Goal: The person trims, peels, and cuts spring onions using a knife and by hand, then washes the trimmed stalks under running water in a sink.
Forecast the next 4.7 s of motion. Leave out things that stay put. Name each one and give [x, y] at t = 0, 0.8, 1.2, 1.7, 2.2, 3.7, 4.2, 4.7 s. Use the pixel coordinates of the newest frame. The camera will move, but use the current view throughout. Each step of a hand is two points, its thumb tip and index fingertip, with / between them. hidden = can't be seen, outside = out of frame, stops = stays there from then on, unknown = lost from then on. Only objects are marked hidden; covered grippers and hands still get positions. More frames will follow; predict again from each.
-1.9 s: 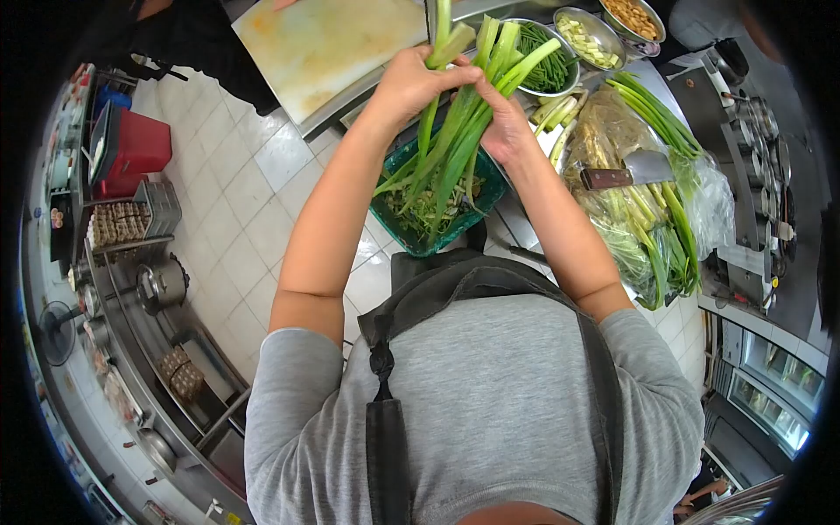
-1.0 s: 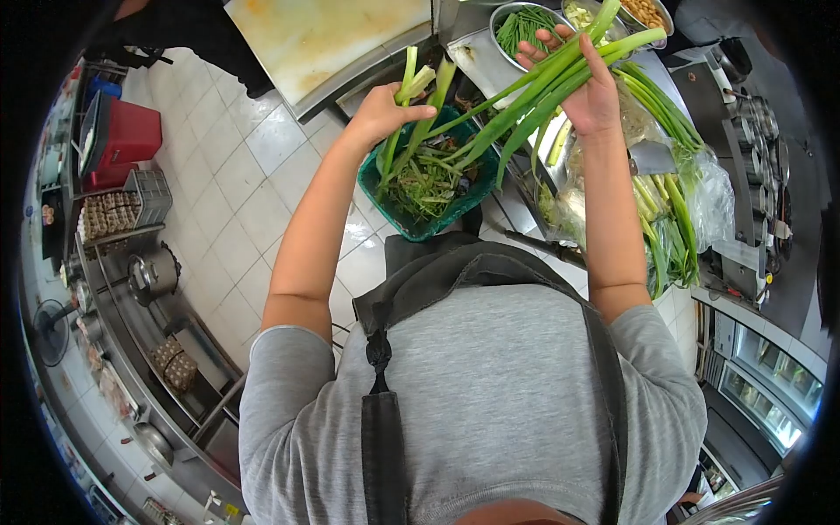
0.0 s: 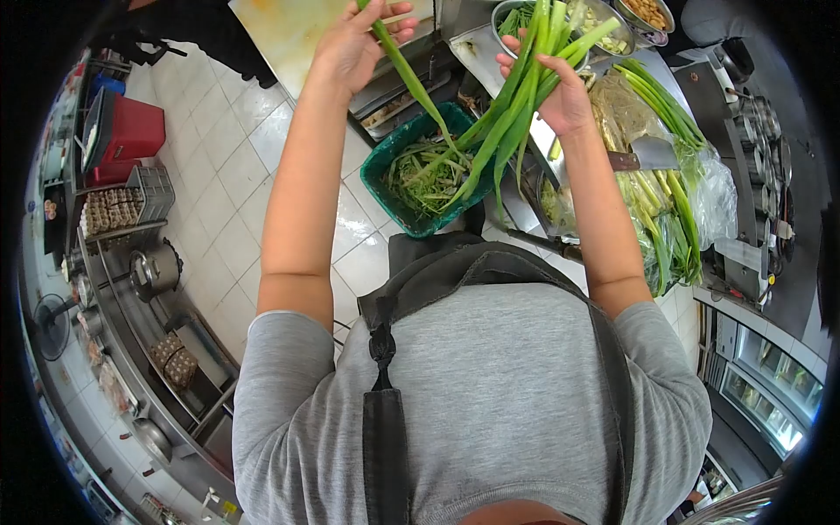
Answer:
large bunch of spring onion greens: [528, 87] [469, 86] [452, 83] [418, 85] [401, 87] hidden [671, 101] [668, 100]
left hand: outside [504, 37]/[488, 29] [452, 23]/[462, 25] [397, 18]/[408, 17] [402, 28]/[402, 27] [720, 27]/[724, 33] [652, 56]/[646, 62] [665, 95]/[661, 82]
right hand: [541, 55]/[518, 33] [448, 81]/[452, 50] [473, 69]/[468, 61] [466, 77]/[465, 70] [468, 58]/[448, 61] [757, 302]/[761, 296] [736, 276]/[738, 270] [728, 219]/[730, 211]

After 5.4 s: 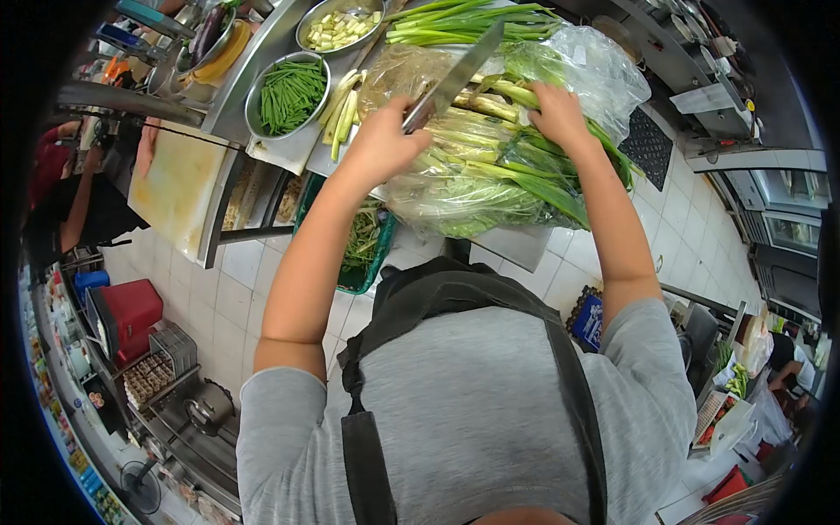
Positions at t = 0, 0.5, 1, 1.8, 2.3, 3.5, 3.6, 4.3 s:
wooden-handled kitchen knife: [453, 81] [452, 94] [490, 94] [458, 93] [439, 113] stops
small bunch of leafy spring onions: [541, 102] [530, 108] [528, 127] [579, 124] [539, 107] [297, 171] [301, 166] [179, 265]
left hand: [421, 141]/[410, 116] [422, 180]/[406, 150] [465, 165]/[452, 141] [438, 145]/[436, 110] [476, 54]/[477, 58] [217, 225]/[215, 217] [227, 239]/[224, 225] [121, 231]/[128, 211]
right hand: [533, 110]/[532, 89] [509, 110]/[513, 104] [503, 132]/[508, 118] [553, 71]/[533, 71] [562, 28]/[529, 23] [290, 196]/[308, 183] [294, 182]/[312, 172] [148, 237]/[155, 230]

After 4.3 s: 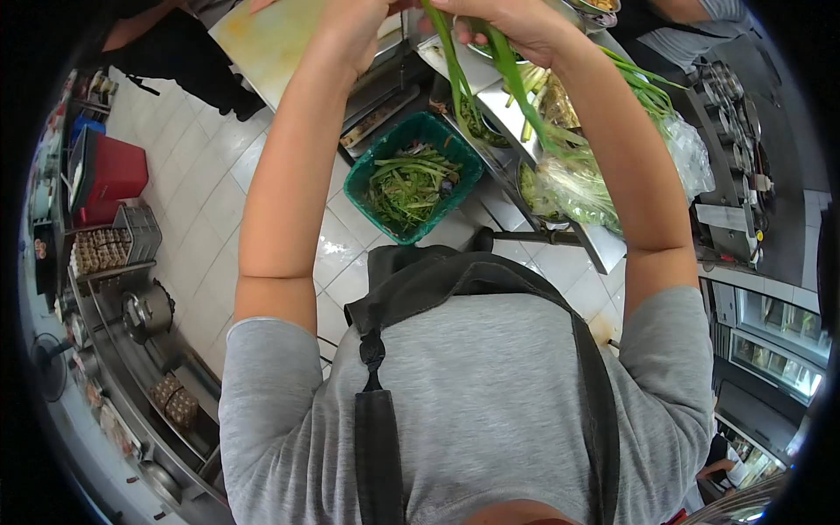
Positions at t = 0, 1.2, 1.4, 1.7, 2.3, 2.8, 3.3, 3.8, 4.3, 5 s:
small bunch of leafy spring onions: [475, 52] [383, 85] [343, 87] [337, 84] [354, 60] [341, 52] [305, 72] [304, 60] [278, 82] [589, 23]
left hand: outside [377, 54]/[374, 52] [325, 47]/[335, 46] [292, 36]/[311, 31] [288, 25]/[311, 16] [287, 38]/[305, 24] [220, 93]/[234, 73] [213, 80]/[226, 64] [176, 123]/[188, 106] outside
right hand: [437, 1]/[427, 7] [434, 18]/[419, 14] [432, 30]/[420, 26] [393, 87]/[383, 76] [411, 102]/[395, 96] [426, 93]/[428, 88] [456, 108]/[448, 102] [427, 113]/[425, 104] [518, 90]/[499, 90] [700, 211]/[698, 182]

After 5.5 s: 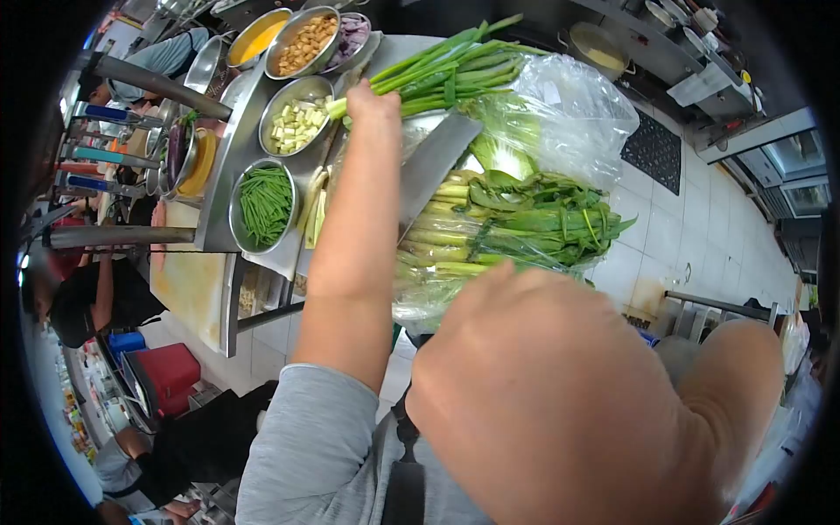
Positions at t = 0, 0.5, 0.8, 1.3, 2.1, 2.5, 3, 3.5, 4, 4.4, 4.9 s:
wooden-handled kitchen knife: [430, 168] [430, 168] [422, 180] [337, 178] [367, 191] [398, 186] [421, 168] [417, 173] [402, 183] stops
pale spring onion stalk: hidden hidden hidden hidden [435, 224] [418, 221] [430, 214] [439, 188] [451, 172] [356, 190] [357, 182]
pale spring onion stalk: hidden hidden hidden hidden [430, 190] [426, 195] [439, 192] [453, 183] [469, 172] [407, 184] [373, 214]
left hand: [363, 80]/[373, 71] [364, 101]/[360, 99] [389, 255]/[378, 223] [330, 277]/[317, 263] [349, 290]/[333, 275] [374, 299]/[348, 266] [394, 263]/[374, 229] [386, 259]/[371, 221] [418, 219]/[402, 194] [400, 217]/[393, 192] [387, 212]/[391, 193]
right hand: [519, 384]/[514, 381] [522, 355]/[516, 354] [534, 224]/[529, 218] [512, 174]/[485, 162] [451, 226]/[456, 206] [421, 227]/[429, 204] [433, 225]/[444, 210] [447, 202]/[449, 182] [471, 151]/[440, 129] [454, 150]/[436, 119] [395, 227]/[392, 199]

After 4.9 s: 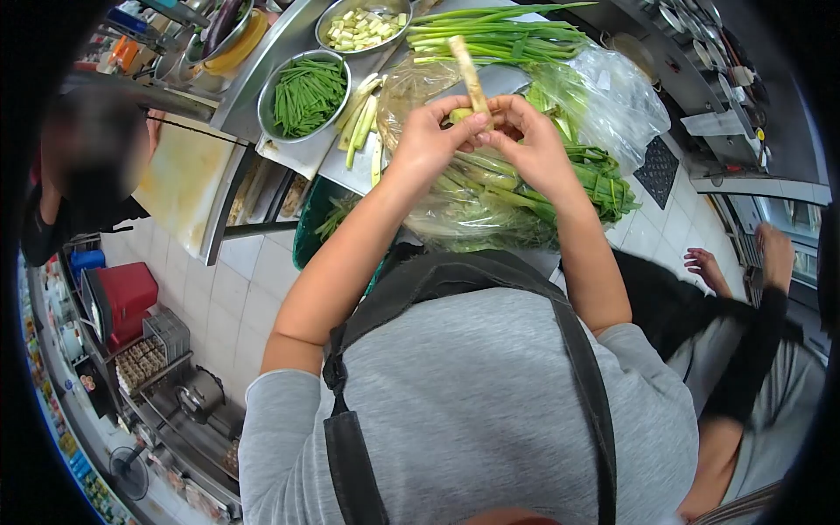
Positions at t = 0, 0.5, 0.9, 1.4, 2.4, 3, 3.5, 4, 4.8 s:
pale spring onion stalk: [470, 81] [495, 101] [511, 127] [444, 139] [343, 138] [403, 128] [356, 122] stops
pale spring onion stalk: [462, 117] [469, 114] [458, 127] [400, 149] [344, 175] [471, 129] [480, 141] [513, 150] [487, 155]
left hand: [484, 118]/[481, 106] [502, 155]/[490, 139] [477, 159]/[471, 149] [396, 170]/[401, 168] [305, 187]/[326, 205] [356, 154]/[373, 161] [422, 167]/[407, 138] [485, 179]/[480, 169] [448, 164]/[468, 166]
right hand: [482, 134]/[482, 110] [510, 129]/[502, 128] [563, 111]/[557, 112] [543, 118]/[545, 87] [560, 136]/[566, 115] [486, 117]/[490, 87] [493, 139]/[509, 95] [524, 145]/[535, 113] [543, 136]/[521, 117]

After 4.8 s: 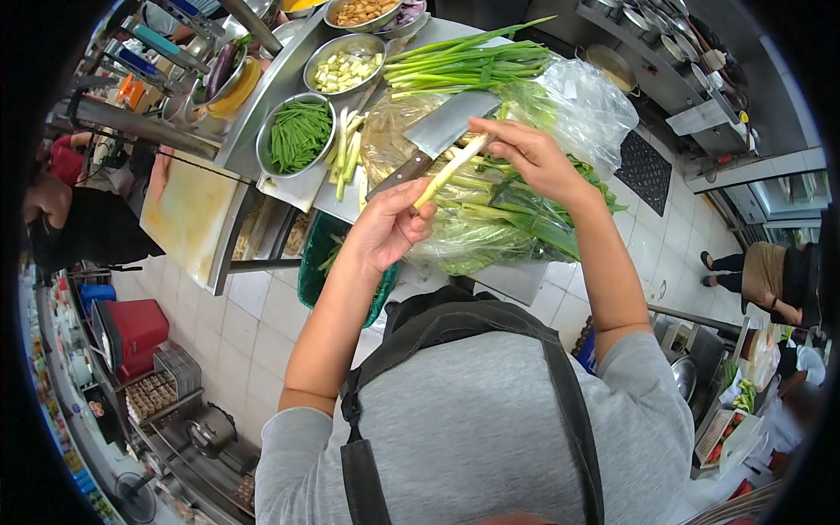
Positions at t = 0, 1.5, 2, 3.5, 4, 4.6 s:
wooden-handled kitchen knife: [437, 136] [427, 125] [399, 144] [434, 148] [461, 123] [460, 139]
bunch of unpeeled spring onion stalks: hidden [479, 148] [484, 150] [470, 157] [477, 169] [521, 161]
left hand: [415, 181]/[435, 182] [409, 178]/[400, 157] [374, 211]/[364, 189] [402, 241]/[390, 206] [433, 201]/[431, 159] [431, 178]/[449, 149]
right hand: [501, 145]/[478, 131] [500, 151]/[485, 138] [502, 143]/[493, 137] [462, 178]/[472, 142] [473, 185]/[479, 155] [514, 140]/[505, 141]

